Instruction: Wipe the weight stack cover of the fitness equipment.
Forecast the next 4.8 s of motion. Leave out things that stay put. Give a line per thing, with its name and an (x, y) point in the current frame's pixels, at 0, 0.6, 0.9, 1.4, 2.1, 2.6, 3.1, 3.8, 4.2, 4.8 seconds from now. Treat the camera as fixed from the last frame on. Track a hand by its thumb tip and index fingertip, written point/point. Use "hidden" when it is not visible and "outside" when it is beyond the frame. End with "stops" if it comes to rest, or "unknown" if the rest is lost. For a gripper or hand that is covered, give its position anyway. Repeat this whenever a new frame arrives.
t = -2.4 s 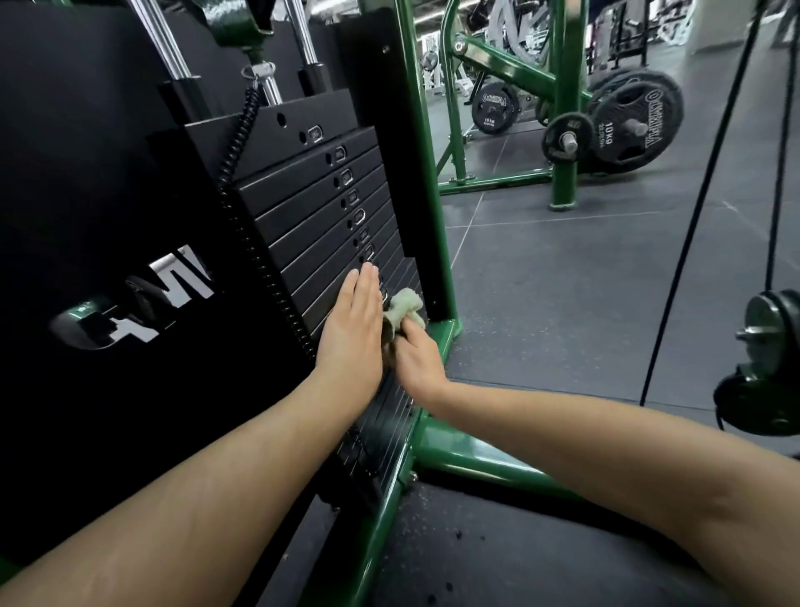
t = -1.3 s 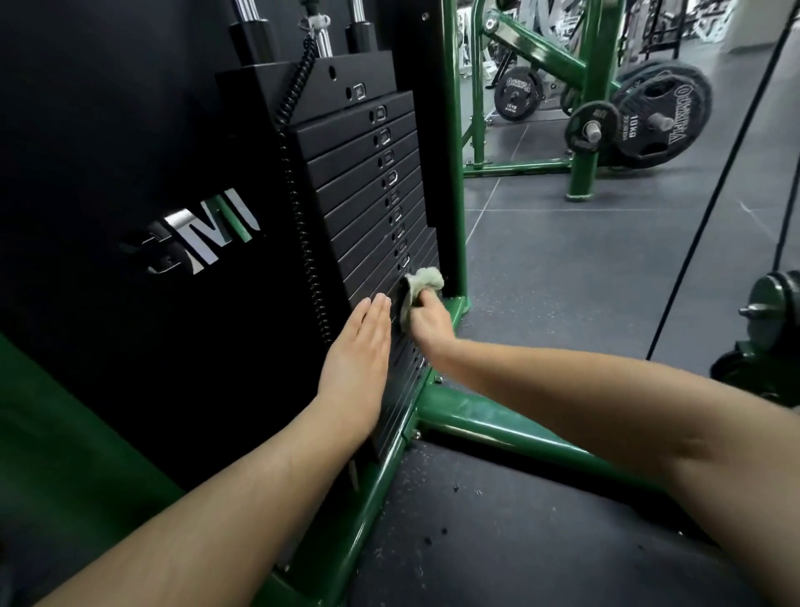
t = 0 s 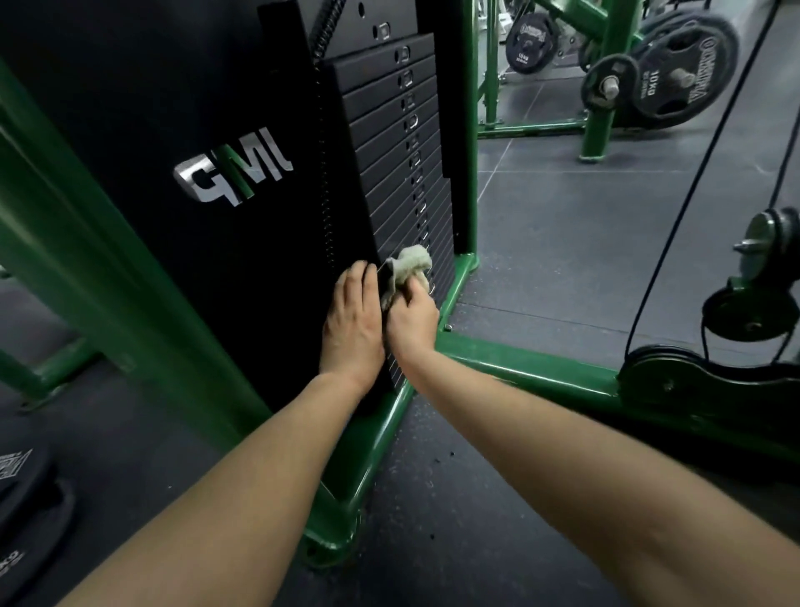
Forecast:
pale green cleaning cloth: (408, 265) (397, 287) (400, 353) (420, 298) (433, 280) (440, 255) (441, 282) (446, 273) (454, 256) (458, 263)
left hand: (373, 326)/(366, 267) (361, 327)/(360, 273) (357, 347)/(371, 281) (382, 329)/(396, 283) (376, 323)/(398, 280) (418, 313)/(423, 273) (428, 293)/(427, 290) (428, 291)/(424, 293) (427, 294)/(423, 296) (425, 298)/(420, 304)
right hand: (397, 294)/(387, 280) (392, 332)/(379, 297) (401, 383)/(382, 365) (399, 319)/(394, 303) (417, 301)/(414, 286) (421, 270)/(418, 262) (422, 306)/(417, 299) (435, 299)/(428, 286) (444, 280)/(438, 264) (448, 279)/(441, 269)

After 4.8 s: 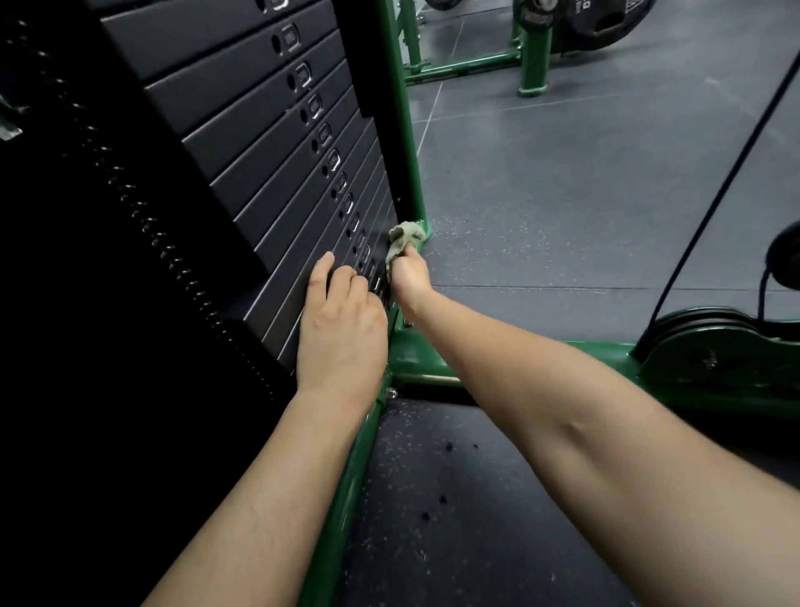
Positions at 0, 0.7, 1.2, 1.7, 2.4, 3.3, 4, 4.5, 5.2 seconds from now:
pale green cleaning cloth: (405, 238) (398, 271) (399, 264) (402, 317) (387, 363) (358, 323) (181, 246) (138, 309) (78, 213)
selector pin with black coiled cord: (150, 228) (150, 228) (150, 228) (150, 228) (150, 228) (150, 228) (150, 228) (2, 36) outside
left hand: (363, 309)/(359, 314) (374, 320)/(370, 313) (379, 312)/(373, 303) (389, 319)/(384, 323) (358, 388)/(361, 375) (295, 423)/(304, 397) (143, 348)/(132, 288) (81, 347)/(104, 288) (119, 247)/(103, 204)
right hand: (395, 262)/(384, 250) (375, 295)/(370, 286) (388, 280)/(379, 279) (373, 349)/(363, 352) (342, 394)/(340, 390) (333, 359)/(325, 336) (232, 307)/(207, 254) (144, 349)/(171, 326) (149, 204)/(52, 127)

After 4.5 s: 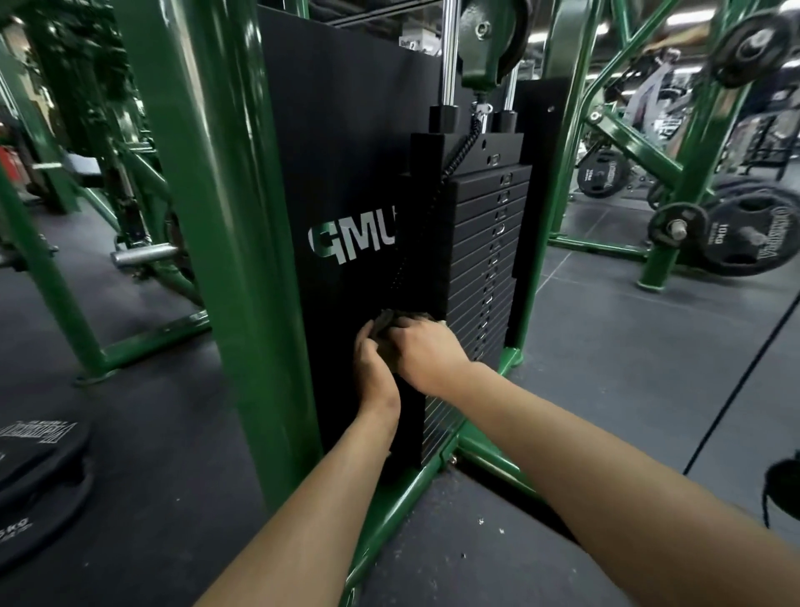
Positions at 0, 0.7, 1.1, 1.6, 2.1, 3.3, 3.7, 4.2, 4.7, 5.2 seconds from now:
pale green cleaning cloth: (389, 333) (404, 293) (420, 235) (399, 155) (407, 191) (401, 313) (413, 355) (401, 327) (413, 437) (407, 420)
selector pin with black coiled cord: (419, 238) (429, 208) (399, 230) (385, 179) (374, 193) (382, 253) (381, 280) (385, 278) (383, 304) (379, 311)
left hand: (375, 339)/(378, 319) (397, 306)/(398, 287) (376, 262)/(381, 263) (365, 211)/(365, 211) (359, 221)/(356, 218) (369, 295)/(365, 294) (366, 334)/(363, 339) (363, 354)/(358, 357) (363, 382)/(360, 380) (365, 377)/(360, 380)
right hand: (387, 351)/(391, 346) (431, 301)/(412, 263) (430, 277)/(428, 258) (424, 194)/(422, 166) (437, 225)/(419, 185) (418, 353)/(400, 337) (416, 393)/(406, 382) (408, 358)/(406, 330) (421, 475)/(401, 448) (409, 468)/(389, 444)

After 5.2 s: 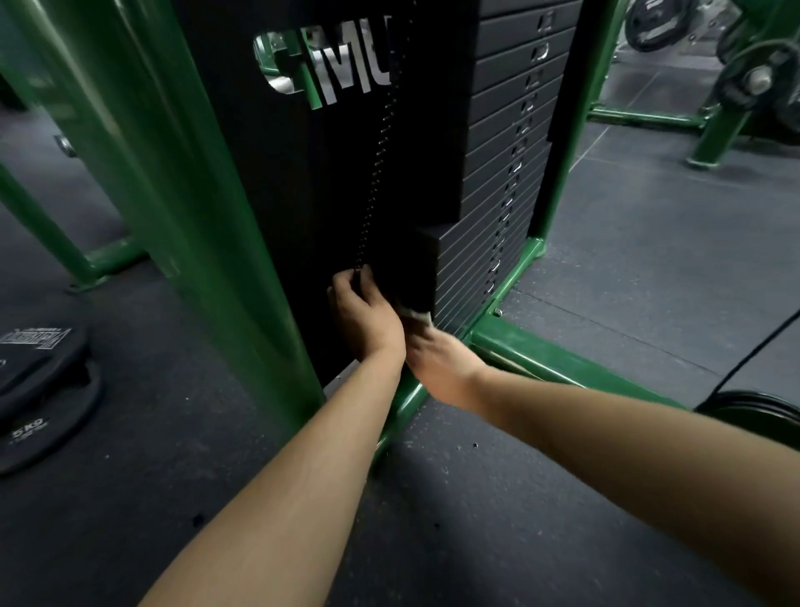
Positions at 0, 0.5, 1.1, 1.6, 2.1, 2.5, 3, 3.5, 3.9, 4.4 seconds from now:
pale green cleaning cloth: (415, 317) (385, 228) (402, 199) (410, 218) (433, 274) (429, 365) (392, 370) (360, 393) (387, 369) (392, 383)
selector pin with black coiled cord: (375, 181) (368, 145) (375, 101) (404, 88) (421, 133) (419, 156) (461, 247) stops
left hand: (363, 267)/(358, 272) (346, 259)/(343, 259) (359, 225)/(352, 227) (358, 249)/(362, 251) (400, 313)/(385, 297) (396, 316)/(392, 311) (385, 386)/(380, 368) (384, 407)/(373, 393) (395, 414)/(389, 395) (383, 397)/(385, 384)
right hand: (419, 366)/(396, 342) (403, 276)/(384, 238) (426, 226)/(415, 194) (443, 262)/(421, 238) (444, 321)/(438, 309) (438, 414)/(426, 393) (397, 411)/(386, 386) (383, 457)/(369, 415) (392, 421)/(387, 388) (403, 429)/(388, 410)

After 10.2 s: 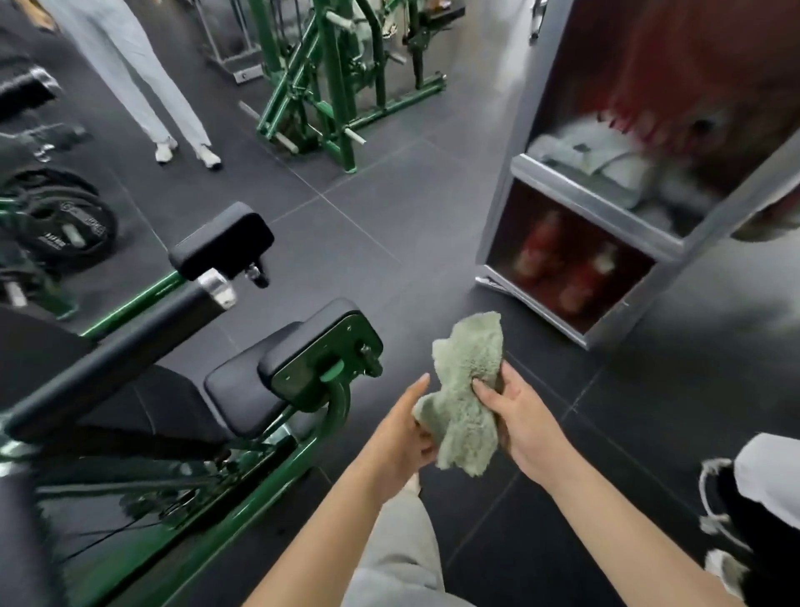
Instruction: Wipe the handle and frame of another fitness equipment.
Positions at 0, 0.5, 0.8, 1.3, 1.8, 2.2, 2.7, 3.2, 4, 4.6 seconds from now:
pale green cleaning cloth: (462, 392) (454, 238) (434, 179) (386, 139) (320, 126) (226, 134) (197, 204) (193, 209) outside outside
left hand: (436, 383)/(456, 401) (448, 240)/(431, 219) (425, 178)/(418, 174) (378, 141)/(373, 136) (308, 137)/(308, 135) (236, 187)/(226, 196) (218, 222)/(196, 240) (214, 218)/(196, 241) outside outside
right hand: (473, 385)/(468, 362) (460, 217)/(457, 203) (443, 178)/(430, 162) (398, 128)/(381, 132) (316, 115)/(316, 117) (232, 133)/(229, 137) (215, 197)/(206, 216) (211, 200)/(199, 218) outside outside

